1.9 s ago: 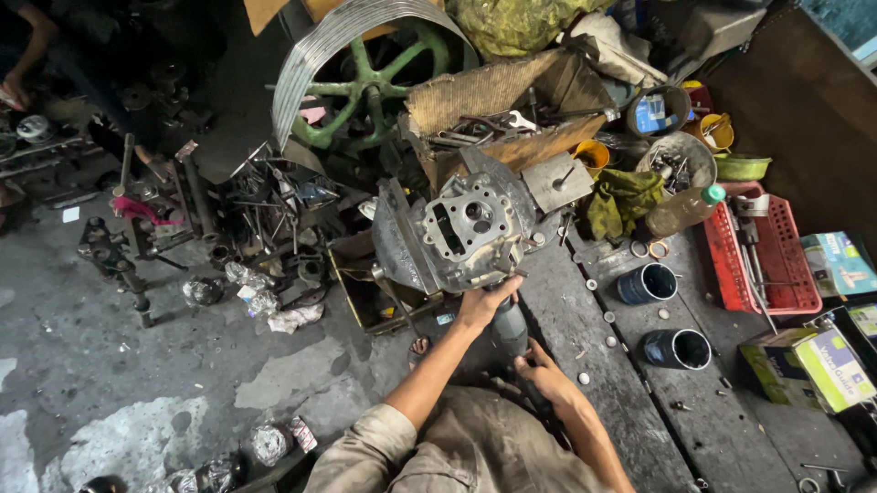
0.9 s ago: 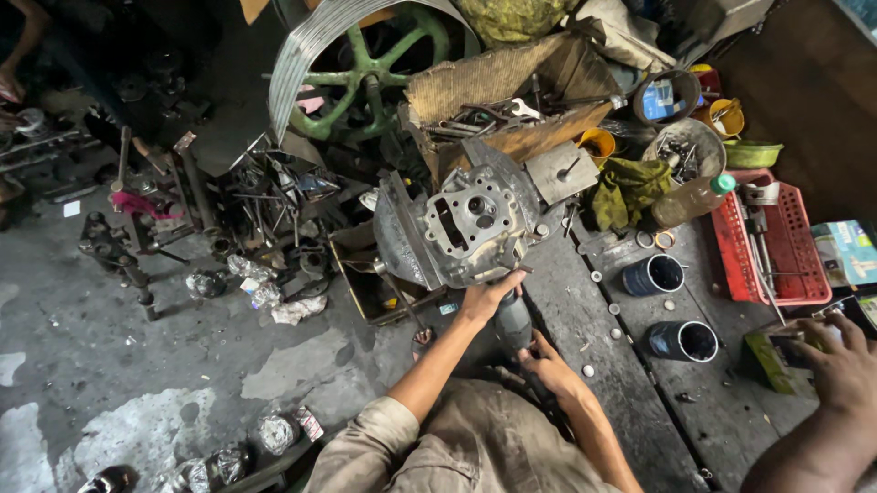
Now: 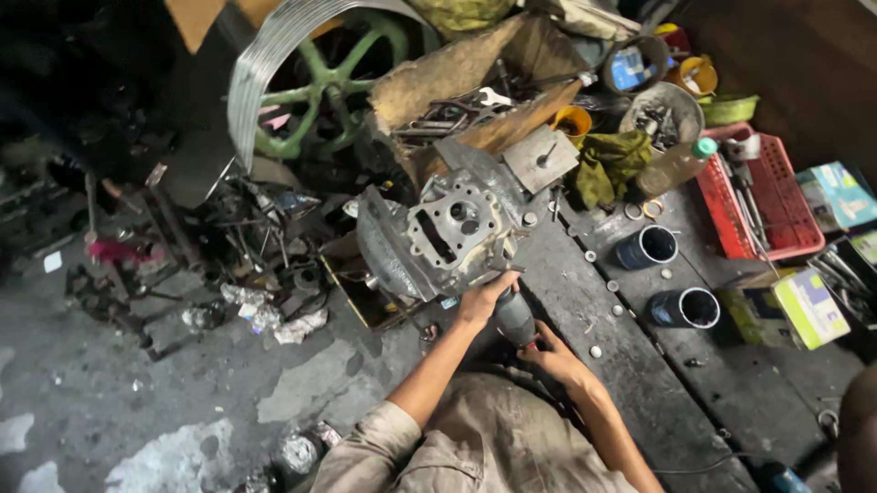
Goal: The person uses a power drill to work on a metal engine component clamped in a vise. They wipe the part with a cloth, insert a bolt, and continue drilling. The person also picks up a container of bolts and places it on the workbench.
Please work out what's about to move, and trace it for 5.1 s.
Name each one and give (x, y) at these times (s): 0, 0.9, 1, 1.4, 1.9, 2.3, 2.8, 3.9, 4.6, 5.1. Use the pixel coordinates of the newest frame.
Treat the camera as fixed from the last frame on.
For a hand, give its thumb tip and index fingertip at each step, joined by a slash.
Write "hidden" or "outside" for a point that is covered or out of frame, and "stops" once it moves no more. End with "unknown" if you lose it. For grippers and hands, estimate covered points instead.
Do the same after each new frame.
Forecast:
left hand: (513, 274)/(514, 281) (505, 290)/(506, 288) (505, 297)/(507, 288) (514, 304)/(505, 291) (516, 293)/(499, 283) stops

